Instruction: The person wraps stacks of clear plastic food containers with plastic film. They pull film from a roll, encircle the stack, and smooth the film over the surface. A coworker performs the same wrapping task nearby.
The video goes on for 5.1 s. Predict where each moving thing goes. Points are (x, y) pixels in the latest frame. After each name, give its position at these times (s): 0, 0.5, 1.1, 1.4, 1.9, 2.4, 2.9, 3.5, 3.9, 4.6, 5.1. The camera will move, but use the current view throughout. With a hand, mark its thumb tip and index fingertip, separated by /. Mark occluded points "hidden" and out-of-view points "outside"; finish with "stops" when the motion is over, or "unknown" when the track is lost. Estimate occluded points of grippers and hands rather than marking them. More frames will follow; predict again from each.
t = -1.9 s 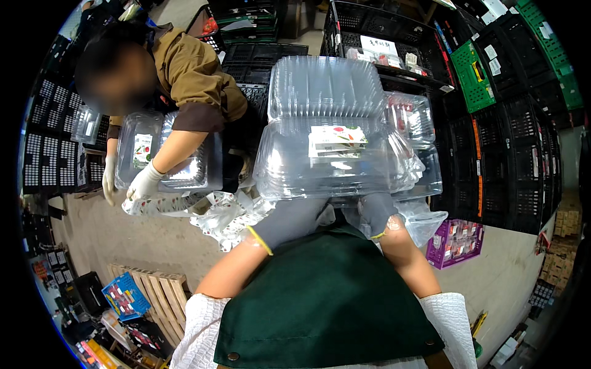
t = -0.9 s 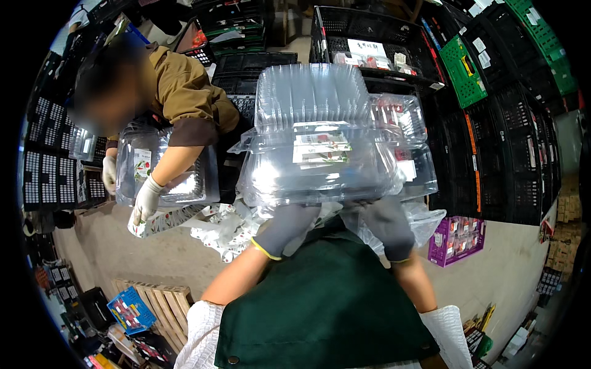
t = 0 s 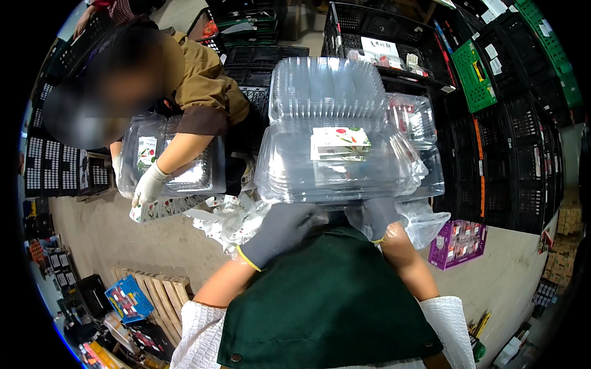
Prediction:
stack of clear clamshell containers: (331, 127) (332, 128) (334, 126) (332, 127) (332, 126) (333, 125) (334, 131) (345, 116) (451, 100) (408, 141) (408, 141)
long strip of printed labels: (249, 220) (246, 220) (257, 220) (324, 221) (309, 226) (246, 215) (248, 224) (261, 222) (276, 217) (309, 213) (282, 209)
vegetable-print sticker label: hidden hidden hidden hidden hidden hidden hidden hidden hidden (323, 210) (341, 182)
left hand: (316, 218)/(317, 211) (314, 219)/(318, 203) (345, 223)/(338, 218) (323, 198)/(323, 189) (301, 207)/(300, 193) (318, 219)/(321, 207) (311, 227)/(310, 224) (330, 230)/(328, 220) (262, 212)/(271, 199) (299, 198)/(308, 192) (261, 206)/(257, 205)
right hand: (353, 186)/(357, 174) (389, 193)/(393, 183) (371, 209)/(372, 202) (340, 217)/(336, 208) (370, 202)/(368, 192) (357, 195)/(358, 184) (397, 192)/(398, 182) (404, 195)/(414, 160) (439, 169)/(448, 162) (352, 195)/(347, 172) (359, 183)/(359, 176)

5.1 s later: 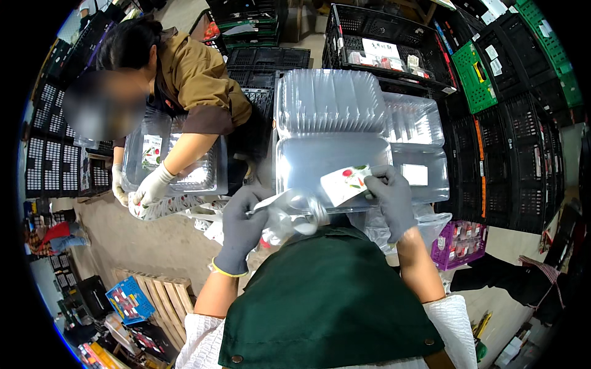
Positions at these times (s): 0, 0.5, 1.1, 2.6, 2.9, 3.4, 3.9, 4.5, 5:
long strip of printed labels: (288, 210) (256, 220) (302, 234) (258, 219) (271, 228) (271, 228) (325, 208) (318, 206) (315, 208)
vegetable-print sticker label: (346, 184) (336, 172) (338, 171) (346, 149) (357, 149) (352, 150) (340, 144) stops
left hand: (267, 208)/(263, 206) (326, 207)/(332, 193) (288, 227)/(296, 218) (342, 208)/(344, 194) (336, 204)/(337, 187) (342, 210)/(335, 199) (319, 187)/(317, 185) (316, 194)/(315, 181) (307, 193)/(302, 183)
right hand: (364, 184)/(363, 177) (372, 175)/(366, 173) (399, 192)/(396, 187) (373, 174)/(374, 162) (405, 179)/(406, 175) (409, 181)/(404, 182) (343, 202)/(337, 199) (329, 204)/(330, 202) (346, 193)/(344, 190)

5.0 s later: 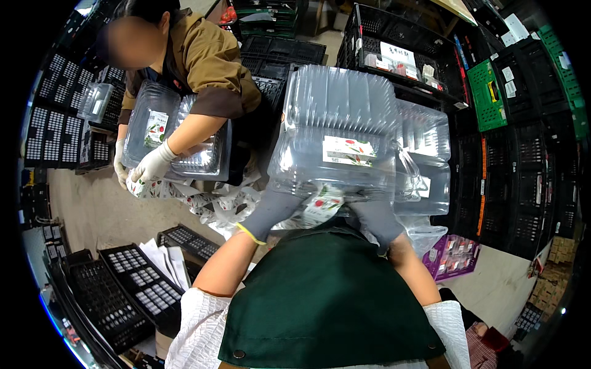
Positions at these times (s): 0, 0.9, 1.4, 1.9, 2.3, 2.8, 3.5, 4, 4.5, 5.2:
stack of clear clamshell containers: (338, 134) (342, 141) (346, 140) (340, 136) (343, 135) (345, 139) (333, 135) (324, 159) (366, 152) (358, 137)
stack of clear clamshell containers: (174, 134) (174, 134) (174, 134) (174, 134) (174, 134) (174, 134) (174, 134) (174, 134) (213, 91) (434, 167)
long strip of printed labels: (316, 208) (320, 218) (336, 240) (325, 215) (324, 204) (322, 214) (251, 216) (250, 233) (224, 235) (284, 221)
vegetable-print sticker label: (348, 149) (346, 160) (349, 150) (346, 147) (350, 147) (347, 154) (354, 156) hidden hidden (338, 169)
left hand: (310, 193)/(306, 182) (307, 223)/(316, 200) (335, 230)/(337, 227) (318, 200)/(313, 186) (317, 207)/(318, 198) (316, 209)/(308, 211) (320, 217)/(324, 209) (314, 206)/(315, 200) (275, 207)/(279, 200) (263, 210)/(265, 200)
right hand: (349, 197)/(346, 193) (400, 201)/(405, 193) (385, 211)/(379, 200) (342, 209)/(348, 207) (363, 203)/(364, 184) (393, 201)/(398, 194) (382, 116)/(387, 102) (208, 88)/(226, 37) (323, 8)/outside (421, 114)/(417, 114)

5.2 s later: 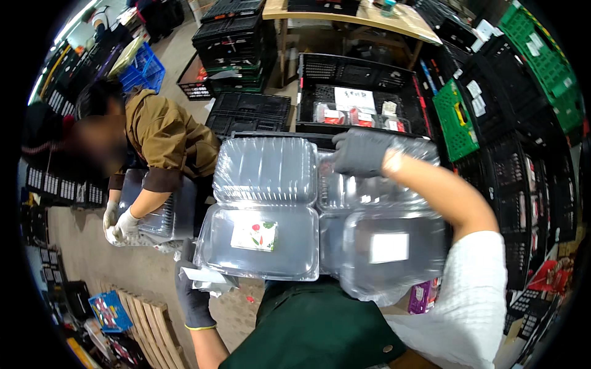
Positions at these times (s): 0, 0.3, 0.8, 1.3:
stack of clear clamshell containers: (386, 214) (370, 202) (374, 209) (362, 210)
right hand: (349, 165)/(346, 165) (321, 173)/(317, 173) (404, 189)/(411, 180) (397, 190)/(407, 182)

